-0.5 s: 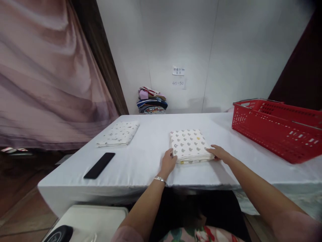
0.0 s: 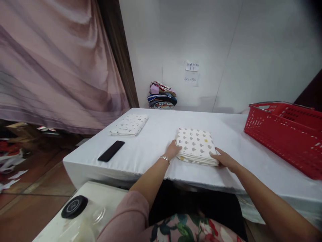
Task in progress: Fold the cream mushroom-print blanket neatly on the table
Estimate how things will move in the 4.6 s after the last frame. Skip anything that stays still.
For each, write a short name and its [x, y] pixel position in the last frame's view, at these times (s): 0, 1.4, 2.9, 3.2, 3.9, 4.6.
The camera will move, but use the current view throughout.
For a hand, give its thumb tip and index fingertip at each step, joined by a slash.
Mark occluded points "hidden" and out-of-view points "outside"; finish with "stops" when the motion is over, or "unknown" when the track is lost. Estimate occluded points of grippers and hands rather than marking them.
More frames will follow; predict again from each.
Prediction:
cream mushroom-print blanket: [197, 145] [194, 151] [194, 141] stops
left hand: [180, 147]/[175, 140] [185, 150]/[181, 142] [178, 131]/[173, 123] [176, 135]/[170, 132] [179, 151]/[180, 154] [181, 145]/[179, 148]
right hand: [209, 154]/[214, 148] [194, 134]/[197, 135] [206, 134]/[210, 137] [208, 139]/[212, 138] [184, 155]/[182, 151] [190, 152]/[186, 150]

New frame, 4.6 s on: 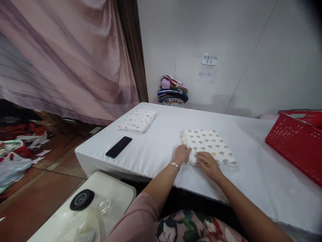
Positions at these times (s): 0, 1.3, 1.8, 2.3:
left hand: [190, 149]/[188, 152] [186, 139]/[185, 143] [186, 136]/[185, 140] [186, 134]/[185, 138]
right hand: [201, 159]/[196, 156] [220, 152]/[219, 148] unknown

